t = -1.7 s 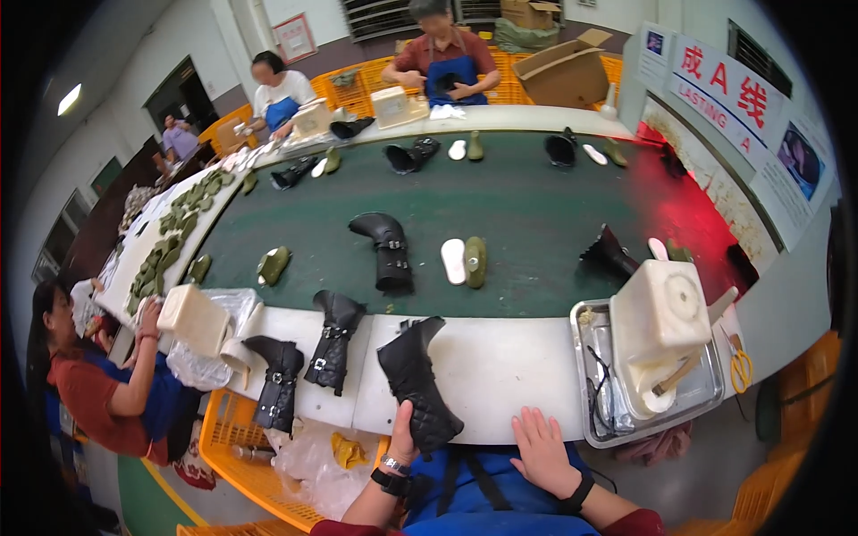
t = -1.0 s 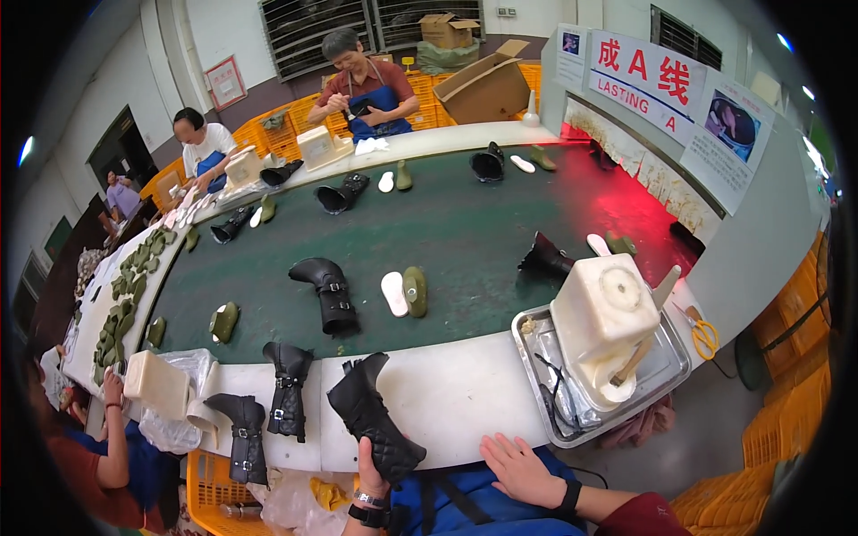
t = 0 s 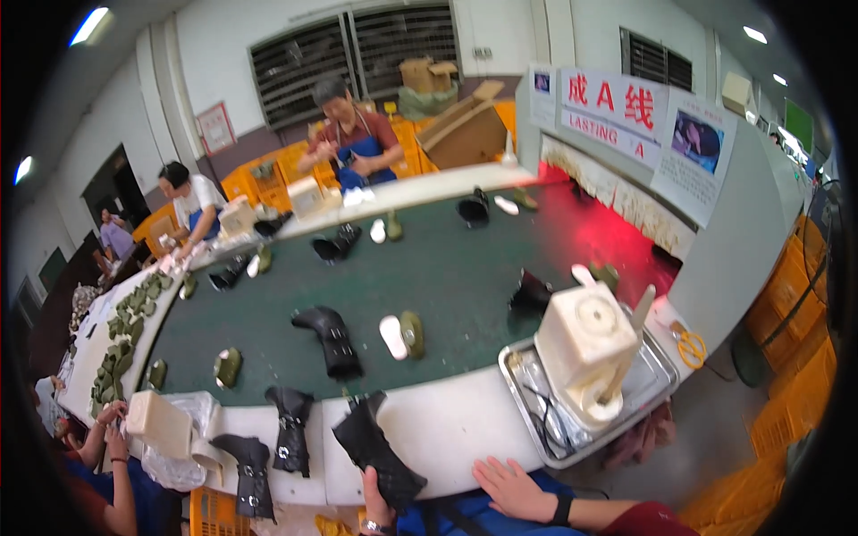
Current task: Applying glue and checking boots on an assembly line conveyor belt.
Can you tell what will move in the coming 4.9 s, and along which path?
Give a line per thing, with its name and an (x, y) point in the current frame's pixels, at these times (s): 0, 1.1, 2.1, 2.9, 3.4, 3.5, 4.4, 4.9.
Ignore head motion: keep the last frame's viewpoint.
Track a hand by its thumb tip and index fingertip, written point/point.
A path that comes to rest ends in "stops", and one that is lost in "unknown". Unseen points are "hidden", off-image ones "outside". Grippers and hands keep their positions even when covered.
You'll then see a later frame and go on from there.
black quilted buckled boot upper: (375, 450) (374, 427) (363, 430) (367, 432) (357, 431) (359, 430) (347, 438) (348, 436)
left hand: (367, 469)/(382, 459) (422, 469)/(386, 447) (419, 465)/(388, 450) (422, 467)/(394, 452) (418, 466)/(395, 455) (419, 467)/(395, 456) (407, 464)/(386, 451) (403, 463)/(380, 447)
right hand: (493, 504)/(476, 472) (496, 503)/(480, 471) (494, 504)/(478, 472) (503, 508)/(486, 476) (498, 507)/(484, 473) (499, 509)/(485, 474) (500, 502)/(486, 475) (521, 512)/(511, 475)

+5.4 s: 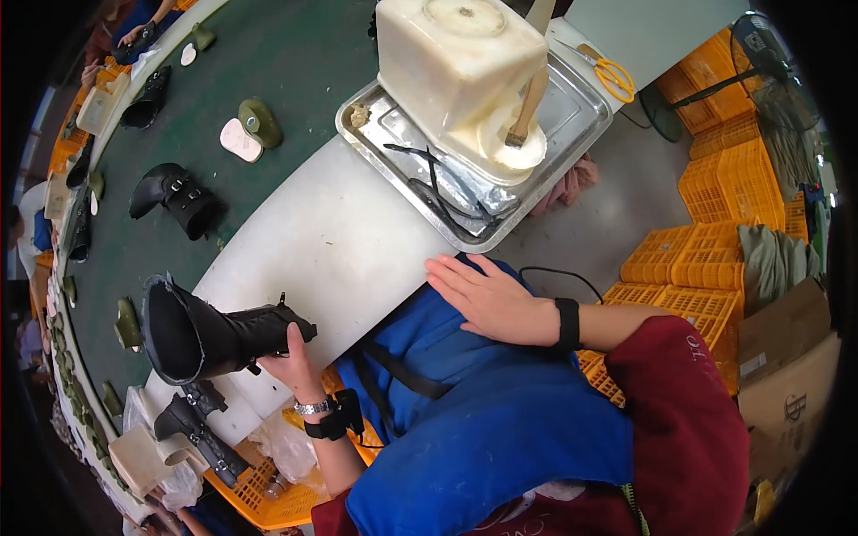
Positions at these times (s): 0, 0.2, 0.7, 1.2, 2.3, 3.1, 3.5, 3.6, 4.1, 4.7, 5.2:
black quilted buckled boot upper: (219, 335) (216, 335) (210, 337) (222, 328) (270, 322) (279, 320) (228, 320) (237, 305) (241, 294) (240, 295) (238, 304)
left hand: (291, 324)/(262, 318) (290, 325)/(260, 318) (275, 322)/(250, 321) (267, 321)/(242, 319) (291, 310)/(258, 310) (296, 307)/(265, 305) (305, 319)/(291, 317) (315, 314)/(291, 312) (321, 309)/(285, 306) stops
right hand: (462, 328)/(429, 281) (427, 348)/(389, 299) (407, 352)/(374, 311) (400, 317)/(371, 298) unknown

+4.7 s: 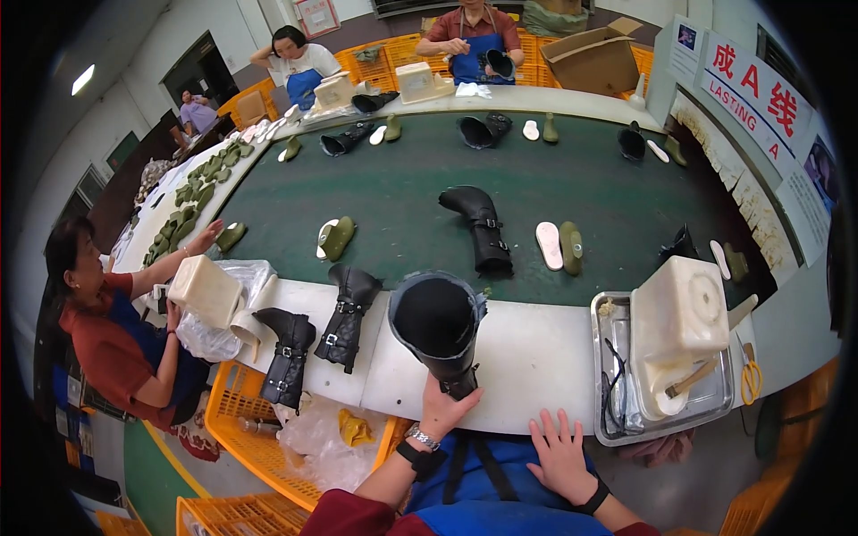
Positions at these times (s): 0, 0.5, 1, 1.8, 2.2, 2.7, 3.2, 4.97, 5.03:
black quilted buckled boot upper: (440, 331) (433, 334) (430, 333) (433, 333) (446, 334) (405, 336) hidden (427, 335) (420, 337)
left hand: (479, 392)/(456, 368) (477, 392)/(454, 368) (476, 393)/(454, 368) (471, 390)/(452, 366) (477, 398)/(455, 369) (457, 400)/(434, 378) (474, 381)/(448, 349) (460, 388)/(425, 349) (459, 389)/(425, 352)

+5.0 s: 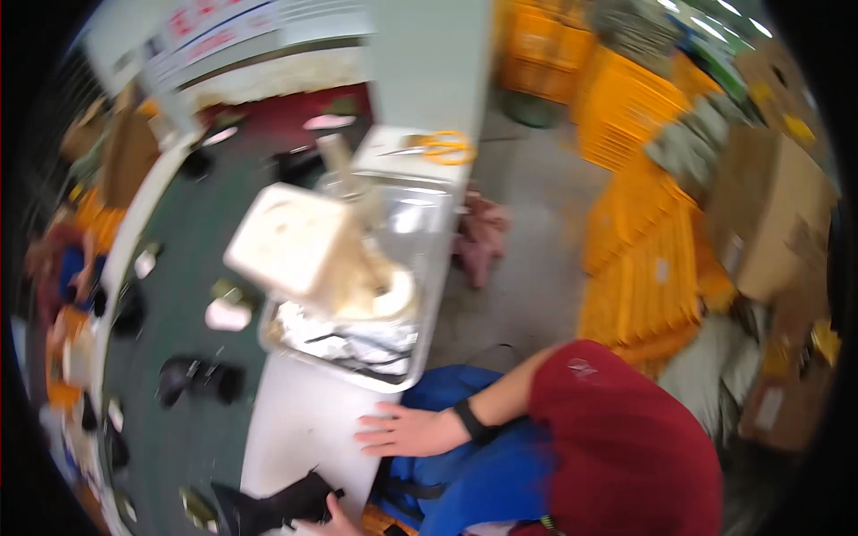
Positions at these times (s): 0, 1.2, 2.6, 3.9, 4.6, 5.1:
black quilted buckled boot upper: (277, 507) (269, 479) outside (190, 530) stops
black quilted buckled boot upper: outside outside outside outside (266, 455) (292, 492)
left hand: (328, 491)/(291, 507) (341, 472)/(292, 489) outside (255, 527)/outside (316, 468)/(271, 461) (281, 523)/(280, 466)

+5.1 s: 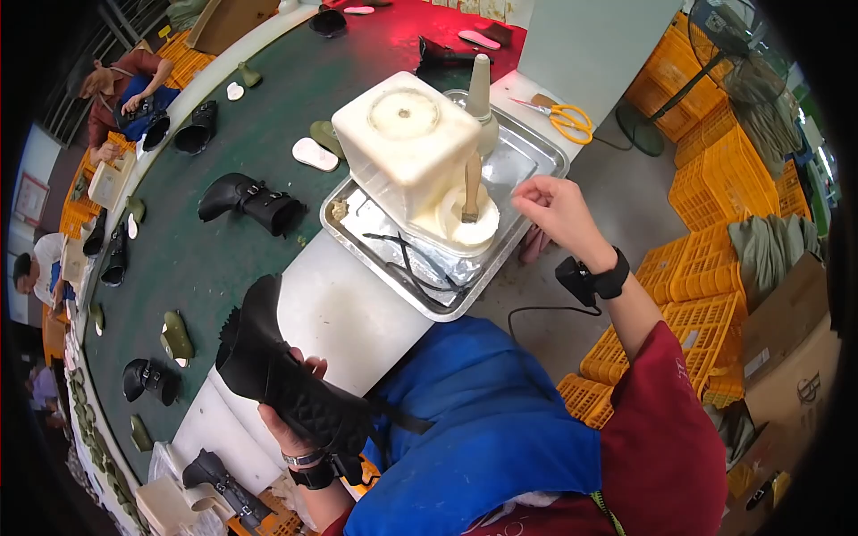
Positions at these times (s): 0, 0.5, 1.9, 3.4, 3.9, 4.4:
black quilted buckled boot upper: (292, 383) (262, 357) (315, 366) (165, 361) (192, 338) (255, 326)
wooden-handled glue brush: (472, 188) (472, 188) (507, 194) (506, 198) (506, 195) (516, 191)
left hand: (258, 411)/(282, 349) (258, 393)/(262, 322) (336, 364)/(330, 322) (167, 367)/(189, 326) (202, 340)/(234, 292) (277, 352)/(291, 285)
right hand: (517, 205)/(516, 194) (515, 223)/(509, 191) (502, 191)/(507, 192) (505, 192)/(509, 196) (505, 191)/(511, 194) (511, 188)/(512, 191)

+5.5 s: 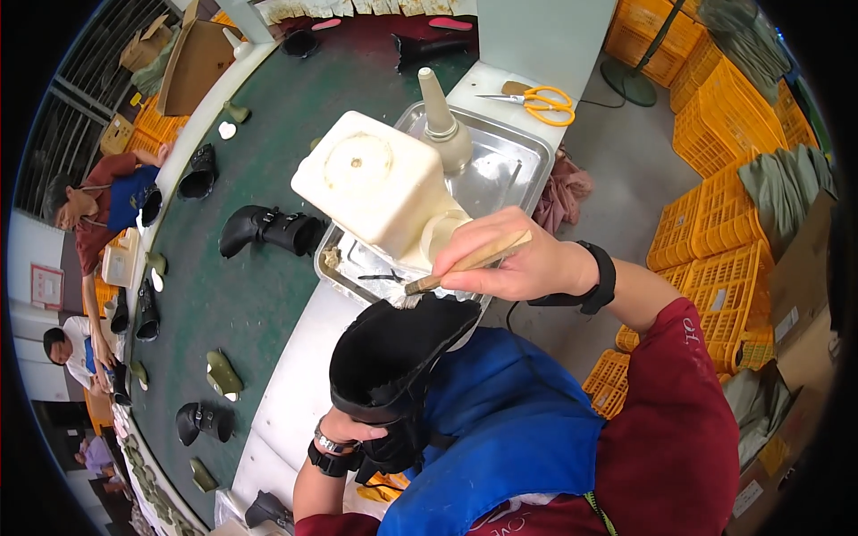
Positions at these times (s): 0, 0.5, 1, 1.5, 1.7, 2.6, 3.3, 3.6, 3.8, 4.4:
black quilted buckled boot upper: (393, 375) (398, 368) (382, 348) (376, 353) (387, 362) (353, 349) (333, 347) (321, 349) (320, 379) (288, 404)
wooden-handled glue brush: (463, 265) (444, 266) (400, 252) (416, 254) (413, 245) (416, 275) (414, 293) (446, 237) (471, 220) (416, 296)
left hand: (379, 433)/(391, 370) (404, 434)/(377, 358) (390, 395)/(338, 355) (384, 397)/(336, 363) (390, 405)/(343, 368) (369, 388)/(321, 358) (358, 383)/(306, 359) (360, 381)/(285, 360) (284, 397)/(298, 353) (252, 431)/(275, 368)
right hand: (448, 286)/(441, 273) (429, 282)/(426, 273) (394, 268)/(408, 260) (394, 258)/(395, 258) (394, 252)/(390, 245) (399, 276)/(404, 278) (402, 297)/(403, 294) (434, 234)/(434, 236) (459, 215)/(458, 219) (410, 307)/(408, 294)

